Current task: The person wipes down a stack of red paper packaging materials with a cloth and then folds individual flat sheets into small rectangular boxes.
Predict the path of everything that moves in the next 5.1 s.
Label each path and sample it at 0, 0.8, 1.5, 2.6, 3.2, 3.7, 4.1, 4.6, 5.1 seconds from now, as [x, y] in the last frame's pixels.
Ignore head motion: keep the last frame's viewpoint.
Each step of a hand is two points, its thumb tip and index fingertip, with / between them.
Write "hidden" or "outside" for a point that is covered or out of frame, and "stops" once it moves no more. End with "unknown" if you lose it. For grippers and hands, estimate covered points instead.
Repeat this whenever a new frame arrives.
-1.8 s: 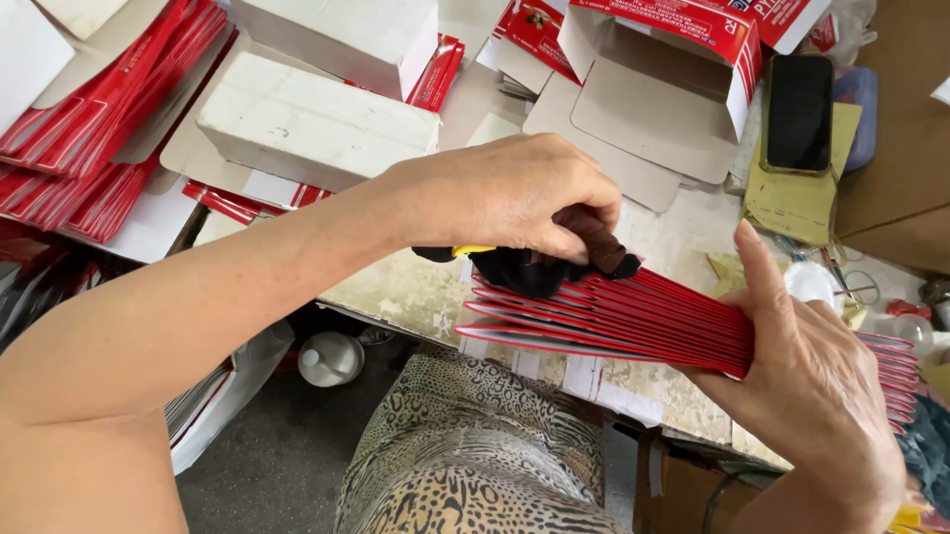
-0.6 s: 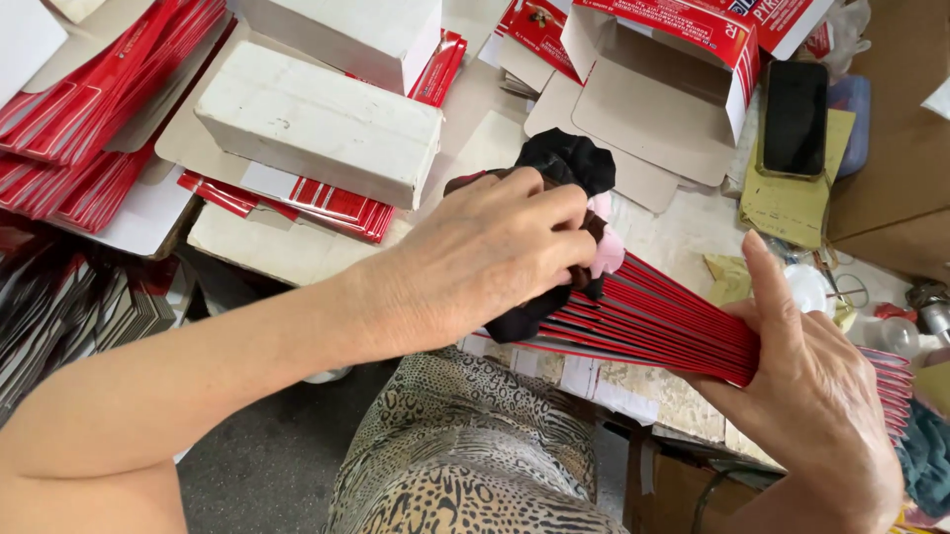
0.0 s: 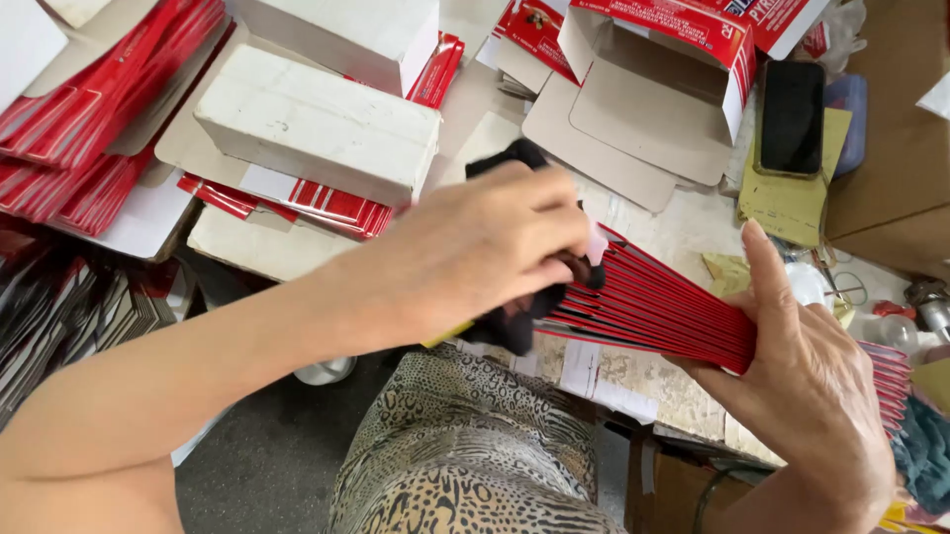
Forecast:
brown and black cloth bundle: [527, 260] [526, 245] [473, 273] [458, 298] [475, 299] [488, 247] [496, 233] [496, 253] [508, 230]
left hand: [572, 271]/[573, 250] [561, 314]/[578, 286] [496, 257]/[517, 222] [531, 242]/[530, 222] [498, 290]/[513, 273] [540, 319]/[562, 302] [525, 300]/[539, 279] [539, 267]/[541, 244] [529, 298]/[558, 276]

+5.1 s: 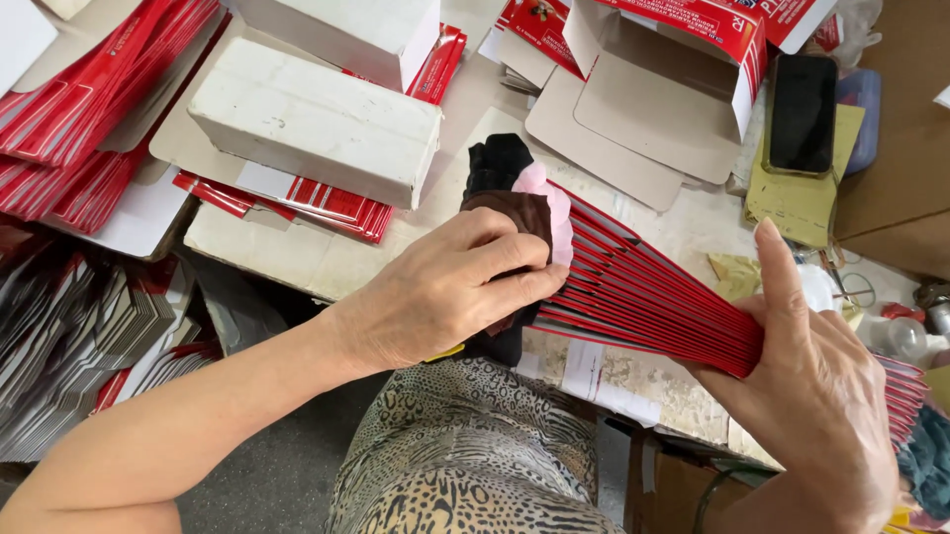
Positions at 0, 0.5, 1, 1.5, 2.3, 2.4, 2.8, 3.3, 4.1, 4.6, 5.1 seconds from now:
brown and black cloth bundle: [508, 230] [464, 290] [561, 229] stops
stack of flat red cartons: [675, 309] [670, 315] [738, 380] [575, 301] [594, 301] [569, 306] [509, 308] [350, 295] [5, 223] [100, 52] outside
worn white block: [315, 122] [315, 122] [315, 122] [315, 122] [315, 122] [315, 122] [315, 122] [315, 122] [315, 122] [315, 122] [369, 155]
smooth white block: [341, 33] [341, 33] [341, 33] [341, 33] [341, 33] [341, 33] [341, 33] [341, 33] outside [535, 82] outside
left hand: [528, 302]/[558, 279] [496, 243]/[492, 229] [474, 360]/[552, 176] [430, 317]/[412, 202] [487, 328]/[465, 256] [495, 336]/[473, 272] [432, 383]/[395, 259] [232, 345]/[204, 295] outside outside [75, 100]/[118, 81]
right hand: [684, 357]/[790, 226] [702, 377]/[796, 256] [823, 471]/[907, 385] [700, 401]/[797, 227] [701, 367]/[797, 222] [667, 365]/[731, 224] [599, 350]/[585, 214] [364, 291]/[289, 135] [443, 29]/outside [549, 153]/[621, 35] [360, 161]/[358, 107]

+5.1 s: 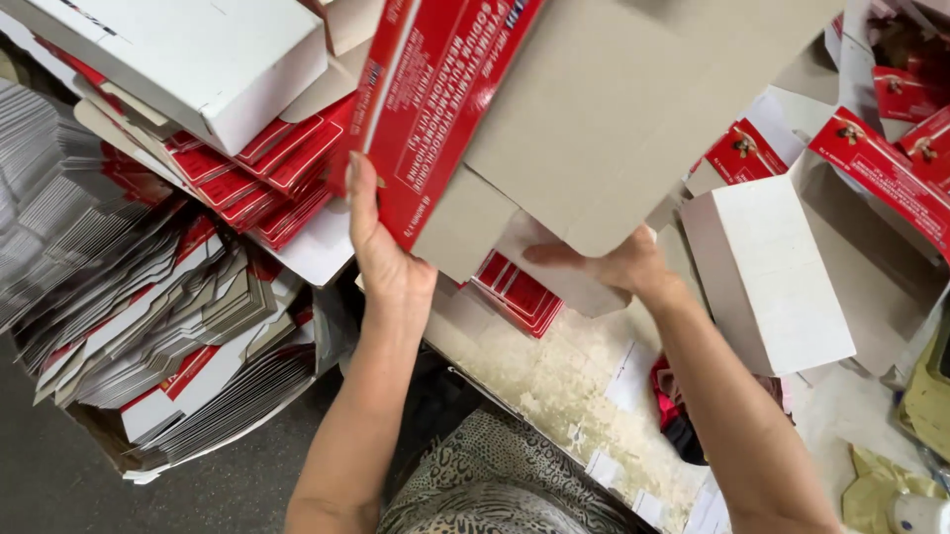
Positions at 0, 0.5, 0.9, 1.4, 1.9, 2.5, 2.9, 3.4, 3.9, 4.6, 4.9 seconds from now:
stack of flat red cartons: [549, 104] [535, 121] [518, 147] [509, 160] [513, 164] [493, 166] [459, 209] [467, 210] [470, 206] [473, 218] [473, 218]
worn white block: [572, 267] [821, 123] [710, 52] [569, 48] [585, 53] [585, 53] [585, 53] [586, 54] [603, 70] stops
smooth white block: [767, 274] [767, 274] [767, 274] [767, 274] [767, 274] [667, 181] [481, 126] [513, 139] stops
left hand: [353, 164]/[378, 139] [376, 161]/[389, 146] [417, 155]/[389, 153] [444, 176]/[392, 147] [408, 182]/[399, 154] [422, 190]/[401, 157] [424, 187]/[365, 142] [438, 187]/[410, 151] [440, 187]/[399, 141] [442, 176]/[404, 133] [457, 192]/[430, 153]
right hand: [544, 253]/[551, 191] [863, 142]/[836, 110] [671, 88]/outside [555, 102]/outside [715, 256]/[830, 148] [633, 253]/[775, 96] [453, 185]/[499, 40] [710, 59]/[772, 51] [693, 118]/[778, 91] [854, 315]/outside [871, 325]/outside

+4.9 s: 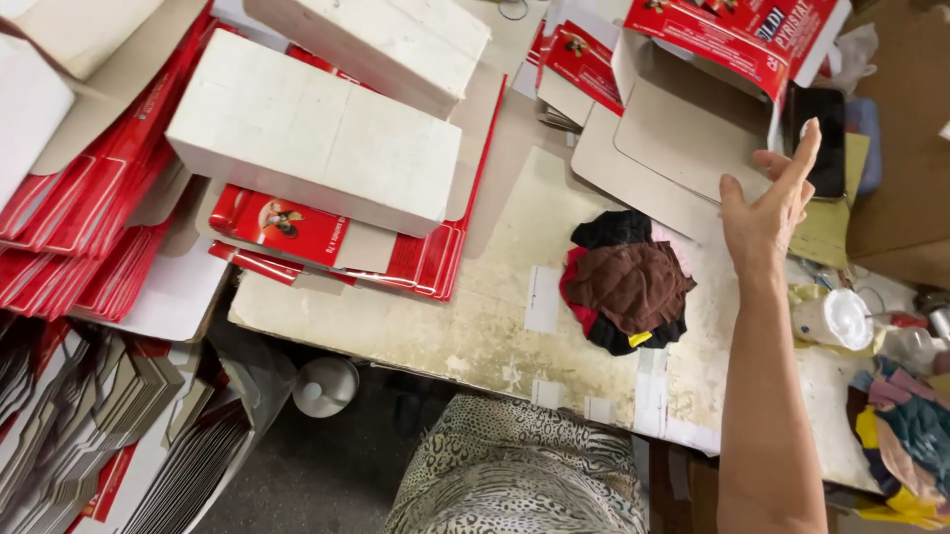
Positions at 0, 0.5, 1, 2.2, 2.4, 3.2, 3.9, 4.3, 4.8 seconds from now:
stack of flat red cartons: [312, 231] [312, 231] [312, 231] [312, 231] [312, 231] [363, 242] [354, 233] [353, 220] [353, 220]
worn white block: [378, 42] [378, 42] [378, 42] [378, 42] [378, 42] [378, 42] [378, 42] [378, 42] [419, 51]
red and white carton: [701, 92] [701, 92] [701, 92] [722, 157] [696, 199] [696, 199] [681, 198] [625, 275] [608, 300]
left hand: [284, 219]/[229, 190] [320, 260]/[290, 236] [490, 290]/[461, 251] [620, 166]/[612, 121] [573, 257]/[550, 197] [346, 219]/[266, 185] [306, 209]/[244, 185] [494, 77]/[487, 10] unknown
right hand: [727, 193]/[816, 133] [730, 326]/[820, 295] [700, 357]/[774, 324] [826, 344]/[914, 292] [627, 203]/[682, 119] [519, 71]/[564, 53] [726, 113]/[752, 57] [666, 204]/[683, 160] [647, 237]/[665, 197]

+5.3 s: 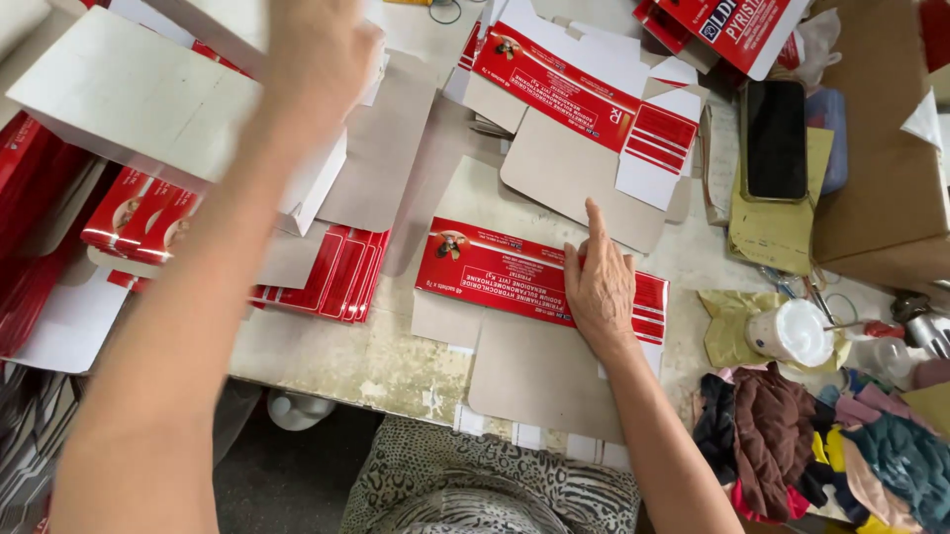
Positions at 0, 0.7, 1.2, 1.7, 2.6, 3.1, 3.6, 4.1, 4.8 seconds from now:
stack of flat red cartons: [193, 230] [193, 230] [193, 230] [193, 230] [245, 241] [232, 231] [245, 219] [232, 228] [174, 224]
red and white carton: [537, 311] [544, 398] hidden hidden [536, 408] stops
flat red and white carton sheet: [586, 119] [574, 121] [539, 350] [537, 375] [555, 298] stops
large pile of flat red cartons: [33, 223] [33, 223] [33, 223] [33, 223] [33, 223] [33, 223] outside outside outside
right hand: [569, 249]/[595, 201] [551, 209]/[566, 146] [611, 420]/[648, 338] [591, 357]/[642, 292] [473, 163]/[528, 116] [406, 133]/[437, 96] [390, 147]/[436, 95] [386, 150]/[433, 93] [354, 138]/[433, 95]

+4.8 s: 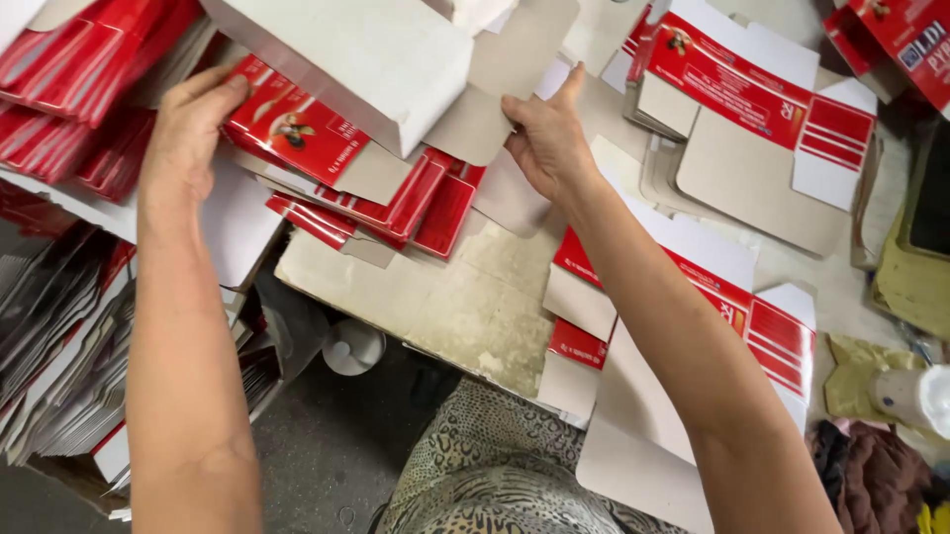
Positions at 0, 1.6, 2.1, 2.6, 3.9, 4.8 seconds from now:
flat red and white carton sheet: [683, 319] [680, 375] [658, 366] [647, 361] [678, 435] [674, 430]
left hand: [242, 83]/[246, 64] [619, 306]/[615, 244] unknown
right hand: [510, 100]/[588, 72] [763, 353]/[871, 318] [722, 336]/[806, 300] [716, 335]/[787, 295] [839, 426]/[853, 388] [771, 422]/[882, 405]

